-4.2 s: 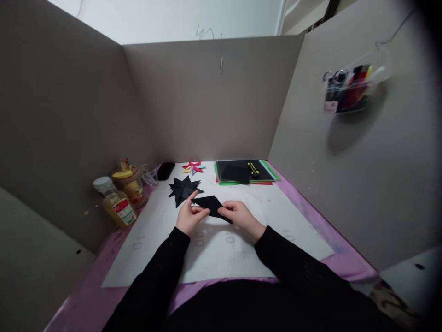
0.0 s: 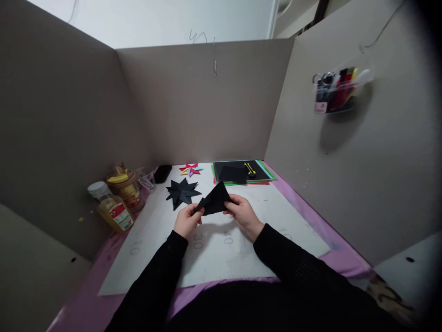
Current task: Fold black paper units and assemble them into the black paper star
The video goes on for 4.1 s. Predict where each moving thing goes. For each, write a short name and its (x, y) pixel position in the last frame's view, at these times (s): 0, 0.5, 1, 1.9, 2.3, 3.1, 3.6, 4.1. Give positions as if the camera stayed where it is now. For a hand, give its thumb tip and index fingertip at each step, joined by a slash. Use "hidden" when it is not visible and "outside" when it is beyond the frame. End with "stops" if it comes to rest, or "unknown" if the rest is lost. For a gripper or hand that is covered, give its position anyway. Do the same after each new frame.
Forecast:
folded black paper unit: (215, 200) (211, 197) (209, 204) (206, 201) (209, 207) (215, 216) stops
left hand: (204, 209)/(204, 210) (199, 207)/(199, 209) (200, 208)/(200, 206) (201, 206)/(198, 205) (202, 208)/(201, 205) (207, 217)/(211, 214) stops
right hand: (224, 203)/(221, 197) (229, 200)/(228, 197) (223, 207)/(223, 200) (226, 203)/(223, 202) (220, 209)/(221, 205) (218, 210)/(216, 212) stops

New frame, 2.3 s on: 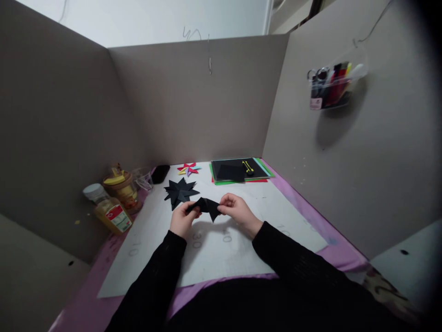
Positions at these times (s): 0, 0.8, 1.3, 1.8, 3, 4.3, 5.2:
folded black paper unit: (207, 207) (213, 215) (213, 216) (214, 218) (214, 215) (212, 224) (212, 224)
left hand: (200, 207)/(199, 204) (205, 217)/(209, 213) (206, 211)/(210, 210) (209, 214)/(211, 213) (201, 213)/(195, 220) (209, 215)/(209, 219) (206, 213)/(206, 219)
right hand: (218, 208)/(219, 204) (216, 209)/(215, 211) (218, 209)/(216, 212) (217, 212)/(214, 213) (220, 209)/(223, 215) (214, 217)/(210, 215) (219, 211)/(219, 217)

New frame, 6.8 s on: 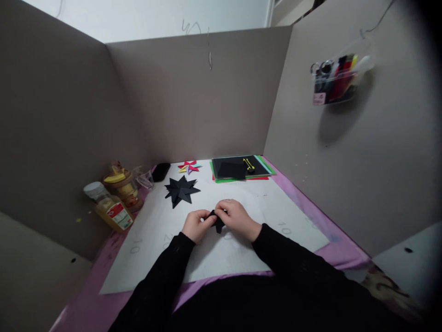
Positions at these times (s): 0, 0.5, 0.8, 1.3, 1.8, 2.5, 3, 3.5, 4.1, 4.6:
folded black paper unit: (218, 220) (223, 208) (220, 212) (218, 214) (217, 212) (215, 214) (217, 217) (215, 215) (219, 208) (213, 221)
left hand: (216, 216)/(215, 223) (207, 213)/(209, 220) (210, 212)/(210, 210) (212, 214)/(213, 218) (207, 211)/(207, 217) (209, 214)/(210, 217) (212, 216)/(212, 220) (208, 215)/(209, 220) (199, 207)/(200, 209) (208, 212)/(209, 216)
right hand: (218, 210)/(217, 215) (229, 197)/(228, 202) (224, 202)/(223, 208) (218, 213)/(218, 216) (229, 200)/(227, 204) (219, 210)/(217, 212) (221, 210)/(221, 215) (220, 210)/(220, 214) (227, 201)/(227, 206) (215, 215)/(214, 217)

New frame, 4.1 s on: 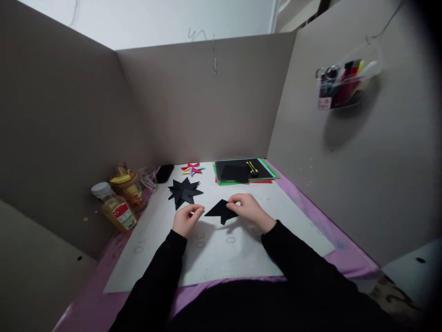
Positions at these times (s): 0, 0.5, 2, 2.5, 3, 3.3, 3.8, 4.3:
folded black paper unit: (222, 210) (215, 223) (212, 213) (227, 200) (205, 202) (207, 196) (213, 207) (213, 207)
left hand: (202, 209)/(203, 210) (211, 214)/(212, 218) (215, 213)/(216, 215) (201, 208)/(202, 210) (194, 204)/(196, 209) (202, 204)/(203, 207) (214, 213)/(213, 217) (212, 213)/(212, 218)
right hand: (230, 204)/(230, 208) (218, 217)/(217, 219) (218, 209)/(222, 214) (229, 197)/(232, 203) (233, 198)/(233, 203) (219, 202)/(218, 198) (217, 202)/(222, 207) (233, 188)/(235, 195)

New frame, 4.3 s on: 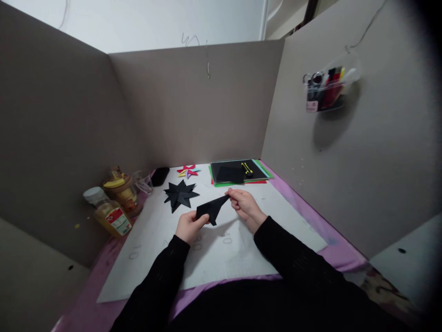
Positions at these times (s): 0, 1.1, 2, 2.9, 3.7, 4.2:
folded black paper unit: (210, 208) (204, 210) (213, 200) (208, 211) (210, 216) (216, 200)
left hand: (209, 215)/(208, 220) (197, 206)/(196, 209) (209, 214)/(207, 222) (201, 208)/(200, 215) (207, 216)/(208, 216) (192, 206)/(194, 207)
right hand: (229, 189)/(231, 196) (226, 197)/(226, 201) (216, 201)/(219, 205) (229, 191)/(226, 193) (215, 210)/(214, 199) (222, 198)/(225, 203)

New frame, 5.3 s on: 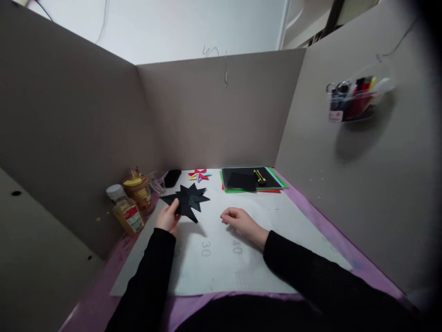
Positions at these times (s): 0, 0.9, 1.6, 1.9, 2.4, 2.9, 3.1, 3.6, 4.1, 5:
folded black paper unit: (180, 205) (175, 195) (176, 197) (178, 198) (188, 196) (205, 203) (209, 202) (209, 203) (209, 203) (214, 206)
black paper star: (191, 196) hidden (189, 200) (191, 199) (225, 194) (237, 195) (237, 195) (236, 197) (235, 197) (231, 201)
left hand: (180, 199)/(179, 200) (172, 193)/(175, 191) (174, 194)/(178, 193) (176, 193)/(180, 192) (185, 187)/(183, 185) (203, 199)/(197, 192) (207, 202)/(203, 195) (206, 201)/(201, 196) (204, 200)/(200, 196) (209, 203)/(205, 201)

